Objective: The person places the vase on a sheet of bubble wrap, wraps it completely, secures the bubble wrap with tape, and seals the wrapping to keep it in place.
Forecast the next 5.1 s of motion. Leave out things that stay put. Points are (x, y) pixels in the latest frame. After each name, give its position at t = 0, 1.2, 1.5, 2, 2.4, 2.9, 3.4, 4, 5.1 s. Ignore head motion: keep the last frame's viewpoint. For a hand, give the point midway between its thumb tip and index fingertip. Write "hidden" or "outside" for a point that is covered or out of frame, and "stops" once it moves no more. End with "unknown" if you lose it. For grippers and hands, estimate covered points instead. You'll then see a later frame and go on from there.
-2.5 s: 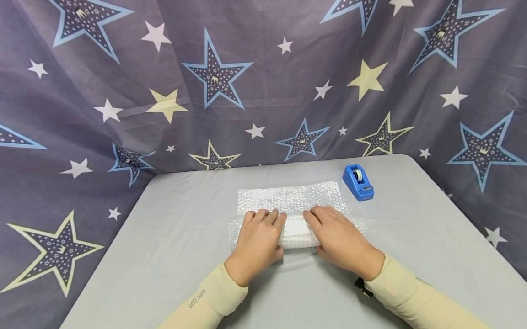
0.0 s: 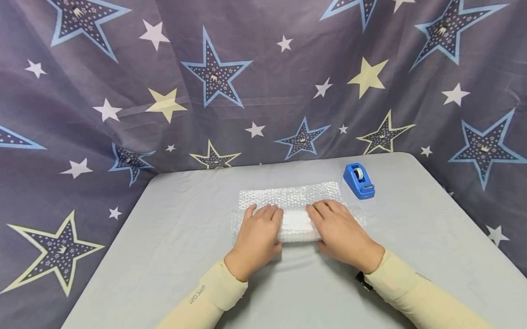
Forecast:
white vase rolled in bubble wrap: (296, 224) (296, 220) (295, 220) (295, 224) (298, 233) (299, 241) (299, 239) stops
left hand: (271, 225) (270, 221) (269, 222) (268, 227) (270, 237) (269, 243) (271, 243) (272, 240) (270, 237)
right hand: (306, 224) (304, 215) (304, 217) (305, 224) (311, 233) (313, 240) (313, 239) (311, 236) (311, 235)

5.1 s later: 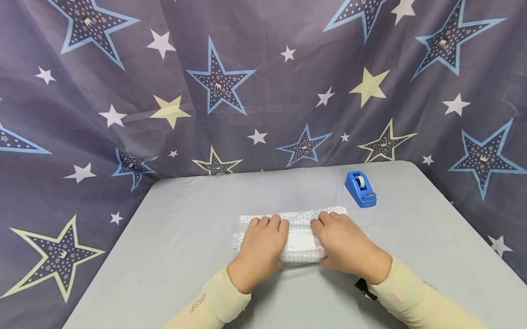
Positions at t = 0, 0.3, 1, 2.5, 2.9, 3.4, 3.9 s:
left hand: (272, 243) (271, 243) (272, 242) (270, 236) (271, 235) (270, 233) (271, 231)

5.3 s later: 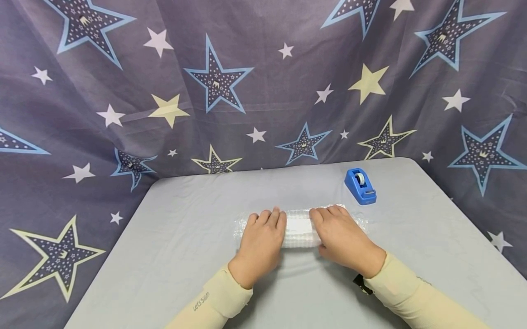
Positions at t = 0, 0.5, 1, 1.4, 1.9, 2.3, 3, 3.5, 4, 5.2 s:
left hand: (271, 225) (271, 223) (272, 222) (271, 220) (272, 218) (269, 221) (269, 234) stops

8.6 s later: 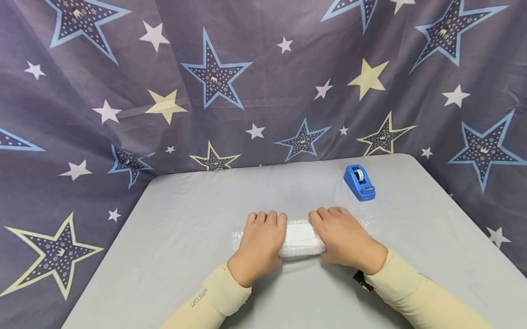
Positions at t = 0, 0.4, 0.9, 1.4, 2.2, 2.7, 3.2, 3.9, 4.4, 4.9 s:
white vase rolled in bubble wrap: (301, 238) (301, 236) (300, 235) (300, 236) (299, 234) (298, 233) (298, 232) (298, 230) stops
left hand: (271, 240) (272, 241) (272, 240) (272, 240) (270, 237) (270, 235) (271, 232) stops
right hand: (312, 235) (312, 236) (312, 235) (311, 233) (313, 232) (312, 231) (311, 229) (308, 226) stops

